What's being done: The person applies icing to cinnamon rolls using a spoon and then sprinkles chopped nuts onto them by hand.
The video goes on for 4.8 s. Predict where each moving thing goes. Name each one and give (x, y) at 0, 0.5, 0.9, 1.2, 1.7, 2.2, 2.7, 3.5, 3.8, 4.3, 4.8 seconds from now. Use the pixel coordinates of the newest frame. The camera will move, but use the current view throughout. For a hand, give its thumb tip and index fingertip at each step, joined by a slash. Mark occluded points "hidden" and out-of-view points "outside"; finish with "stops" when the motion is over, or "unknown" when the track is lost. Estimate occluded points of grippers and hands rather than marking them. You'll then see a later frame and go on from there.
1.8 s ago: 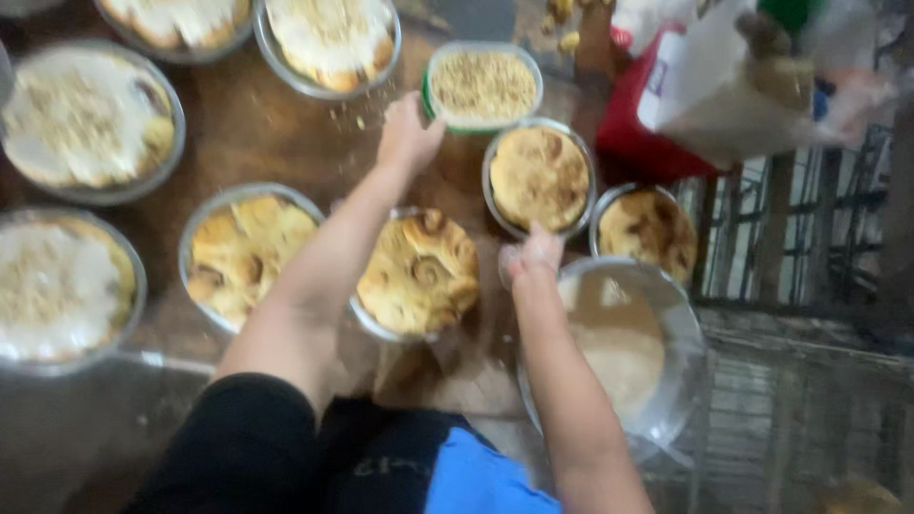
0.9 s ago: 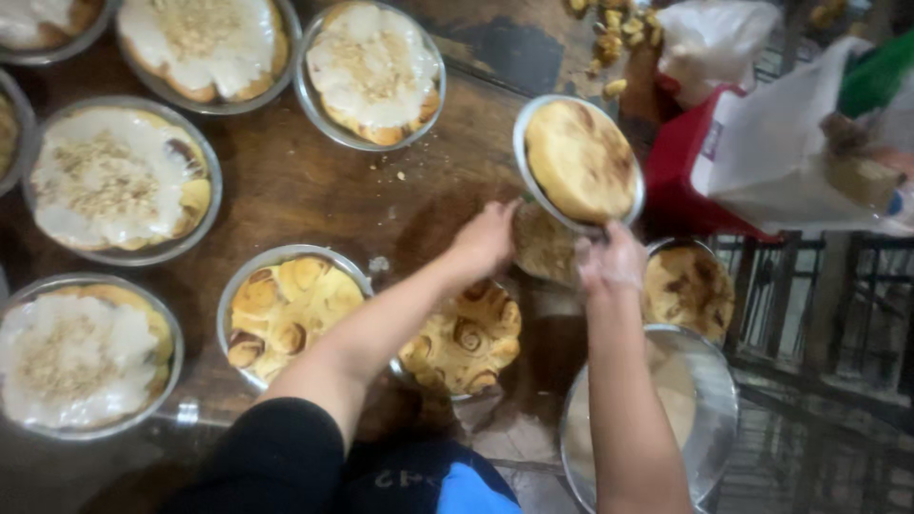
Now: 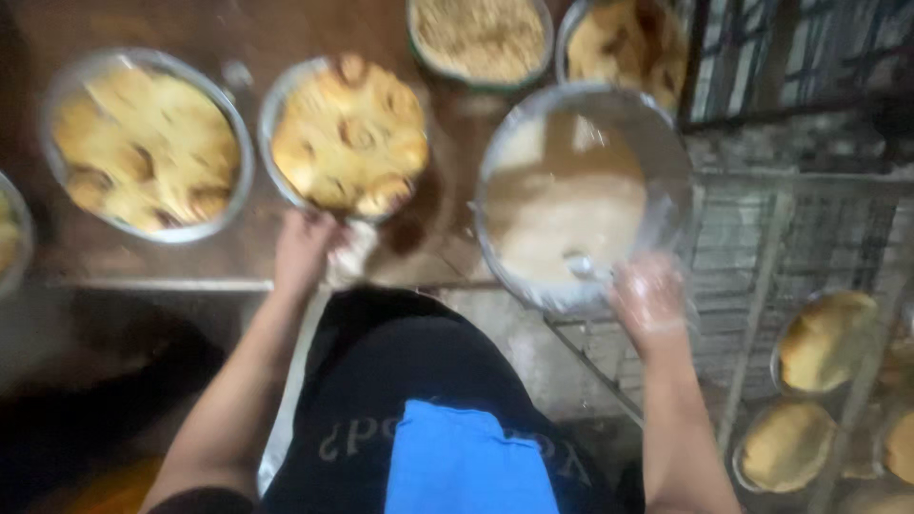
round pan of cinnamon rolls: (346, 140) (366, 232) (381, 207) (371, 206) (333, 214) (340, 241) (345, 197) (341, 188) (369, 195) (383, 191) (355, 201)
metal spoon: (593, 270) (583, 287) (529, 250) (385, 233) (303, 258) (305, 308) (299, 212) (345, 237) (522, 238) (438, 236) (369, 227)
left hand: (330, 219)/(326, 215) (319, 280)/(312, 269) (352, 287)/(359, 280) (321, 266)/(326, 262) (251, 241)/(260, 239) (257, 212)/(261, 213) (313, 282)/(311, 268) (300, 252)/(298, 242) (294, 233)/(292, 219) (353, 257)/(345, 247) (333, 258)/(326, 241)
right hand: (611, 288)/(622, 285) (623, 294)/(615, 293) (551, 265)/(544, 258) (431, 244)/(421, 237) (349, 286)/(324, 268) (347, 321)/(329, 309) (345, 239)/(328, 217) (392, 255)/(377, 241) (541, 255)/(533, 238) (484, 257)/(467, 242) (416, 254)/(391, 235)

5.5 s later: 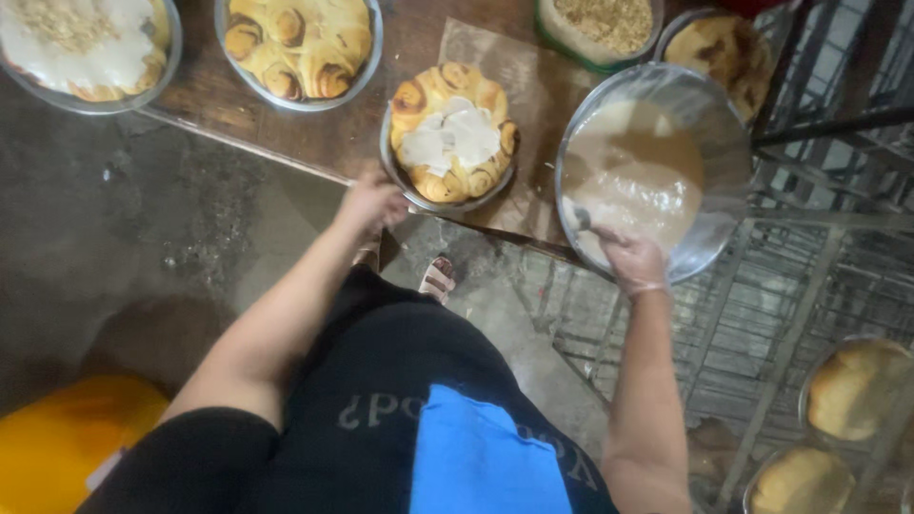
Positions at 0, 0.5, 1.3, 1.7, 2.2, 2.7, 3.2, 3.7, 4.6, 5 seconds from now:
round pan of cinnamon rolls: (450, 138) (451, 143) (447, 146) (450, 148) (458, 158) (454, 161) (457, 167) (454, 158) (458, 144) (452, 144)
metal spoon: (587, 223) (471, 173) (480, 182) (461, 174) (468, 174) (491, 207) (494, 169) (579, 224) (473, 161) (486, 179)
left hand: (400, 187)/(400, 177) (428, 191)/(428, 177) (419, 184)/(420, 174) (425, 181)/(426, 168) (411, 168)/(415, 161) (403, 154)/(404, 154) (414, 159)/(415, 156) (381, 165)/(376, 149) (429, 168)/(428, 154) (417, 155)/(416, 147)
right hand: (602, 240)/(600, 231) (519, 198)/(500, 181) (507, 220)/(490, 194) (511, 194)/(488, 177) (508, 166)/(491, 165) (528, 216)/(511, 205) (513, 199)/(494, 179) (592, 241)/(596, 230) (515, 180)/(496, 170) (521, 204)/(507, 186)

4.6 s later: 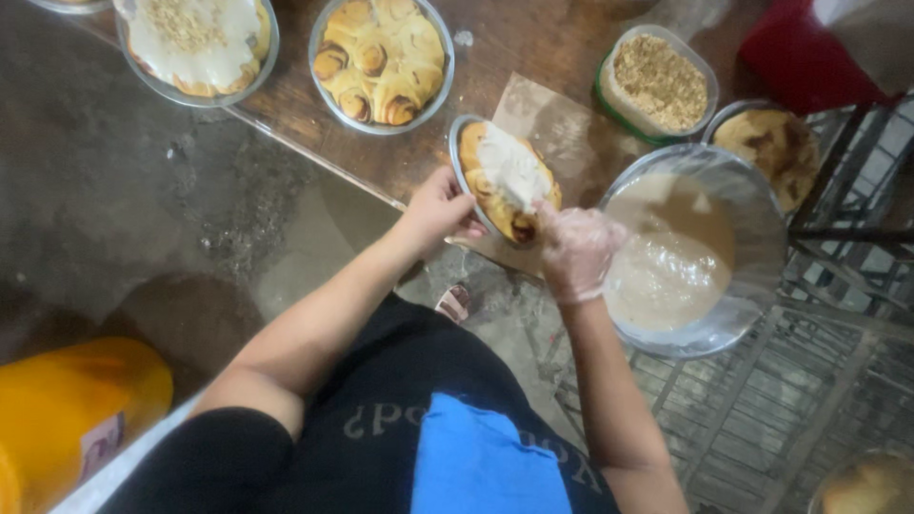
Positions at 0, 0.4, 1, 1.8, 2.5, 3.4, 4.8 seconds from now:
round pan of cinnamon rolls: (504, 180) (498, 179) (489, 163) (491, 177) (493, 177) (484, 168) (495, 174)
metal spoon: (517, 198) (525, 217) (605, 273) (518, 178) (524, 221) (603, 276) (540, 195)
left hand: (473, 196)/(474, 183) (464, 183)/(465, 175) (442, 220)/(444, 207) (481, 223)/(478, 200) (470, 214)/(467, 193) (423, 207)/(428, 201) (472, 207)/(468, 194)
right hand: (552, 224)/(536, 211) (554, 247)/(544, 228) (622, 297)/(623, 291) (550, 195)/(533, 180) (563, 241)/(548, 226) (626, 294)/(619, 282) (565, 210)/(550, 203)

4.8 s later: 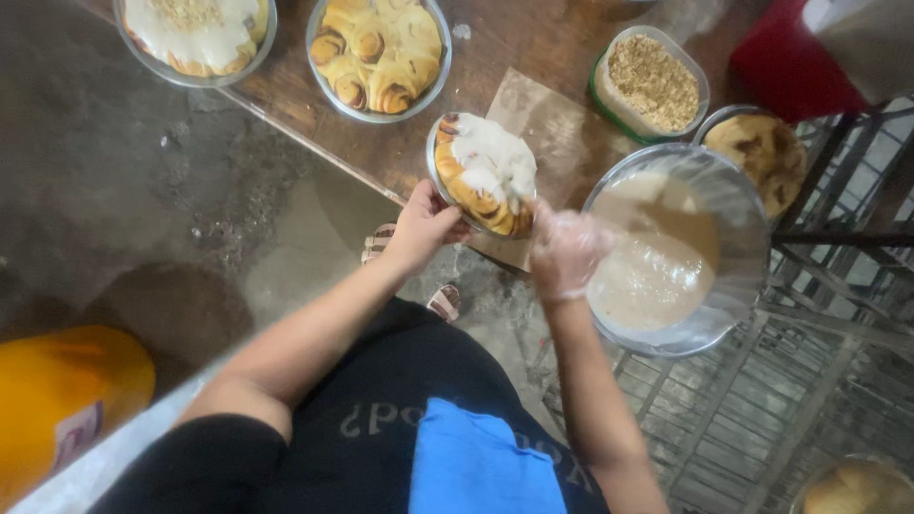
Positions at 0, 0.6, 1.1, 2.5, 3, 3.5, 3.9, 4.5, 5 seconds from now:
round pan of cinnamon rolls: (481, 174) (473, 178) (480, 175) (476, 192) (477, 188) (482, 184) (494, 194) (497, 194) (489, 191)
metal spoon: (524, 197) (587, 263) (516, 202) (588, 271) (488, 176) (496, 182) (523, 208) (518, 202) (512, 227)
left hand: (457, 207)/(454, 194) (418, 218)/(422, 202) (455, 226)/(455, 208) (414, 218)/(416, 200) (442, 239)/(436, 219) (450, 228)/(446, 207) (477, 234)/(467, 216) (488, 236)/(482, 212) (471, 232)/(467, 202)
right hand: (549, 213)/(534, 205) (595, 274)/(596, 265) (531, 229)/(525, 214) (608, 292)/(602, 288) (525, 206)/(516, 186) (534, 206)/(524, 194) (544, 232)/(541, 214) (538, 222)/(527, 207) (538, 241)/(525, 223)

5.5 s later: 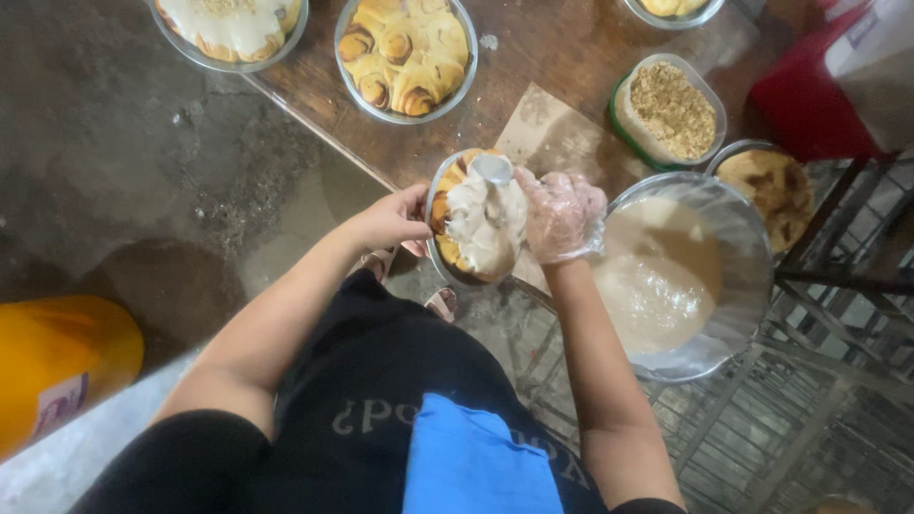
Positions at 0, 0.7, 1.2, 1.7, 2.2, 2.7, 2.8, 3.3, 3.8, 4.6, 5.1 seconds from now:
round pan of cinnamon rolls: (478, 216) (468, 192) (476, 189) (484, 183) (476, 202) (489, 111) (490, 86) (496, 68) (511, 87) (503, 48) (510, 46)
metal spoon: (497, 170) (477, 195) (530, 201) (512, 241) (643, 365) (641, 336) (640, 327) stops
left hand: (429, 231)/(445, 199) (421, 234)/(418, 231) (423, 217)/(422, 214) (448, 217)/(449, 211) (423, 230)/(428, 214) (417, 146)/(427, 132) (419, 119)/(431, 103) (435, 94)/(450, 81) (452, 107)/(465, 93) (433, 85)/(448, 69) (441, 83)/(454, 65)
right hand: (533, 191)/(518, 174) (512, 214)/(499, 197) (551, 213)/(544, 208) (539, 278)/(532, 264) (661, 379)/(665, 382) (627, 136)/(628, 134) (600, 128)/(605, 122) (642, 128)/(648, 125) (542, 53)/(539, 31) (610, 143)/(619, 137) (616, 94)/(622, 88)

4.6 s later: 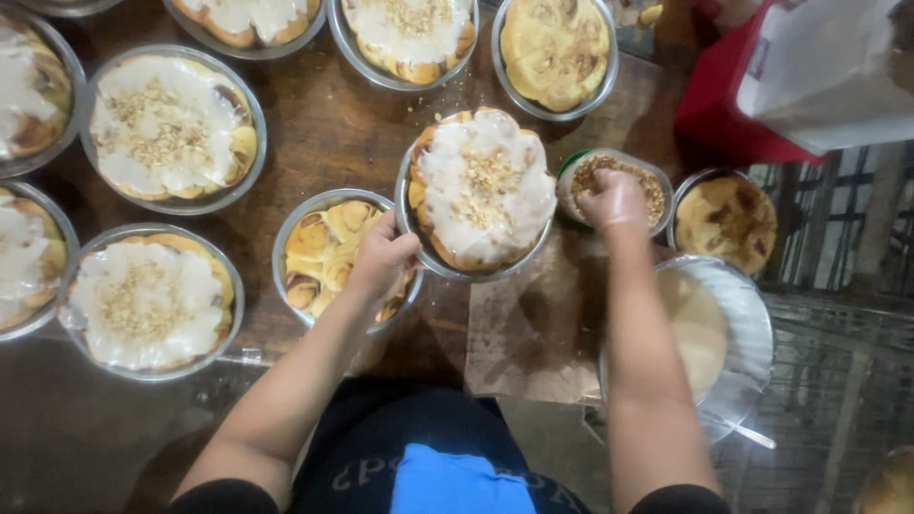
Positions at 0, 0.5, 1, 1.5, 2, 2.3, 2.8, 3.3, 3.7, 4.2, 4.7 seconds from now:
round pan of cinnamon rolls: (476, 194) (480, 187) (488, 196) (457, 175) (361, 146) (334, 137) (332, 113) (319, 110) stops
round pan of cinnamon rolls: (343, 258) (343, 258) (343, 258) (343, 258) (343, 258) (356, 256) (394, 286) stops
left hand: (419, 241)/(426, 221) (425, 234)/(431, 214) (435, 236)/(440, 216) (410, 222)/(418, 196) (318, 207)/(320, 183) (293, 179)/(295, 164) (298, 164)/(291, 150) (363, 277)/(358, 256) (442, 170)/(437, 161) (432, 90)/(432, 86) (374, 113)/(369, 104)
right hand: (592, 191)/(598, 181) (595, 181)/(597, 171) (531, 147)/(522, 133) (487, 192)/(451, 174) (490, 192)/(484, 195) (433, 256)/(430, 241) (469, 296)/(470, 277) (497, 323)/(496, 325) (521, 350)/(512, 343) (538, 312)/(532, 302) (534, 307)/(528, 299)

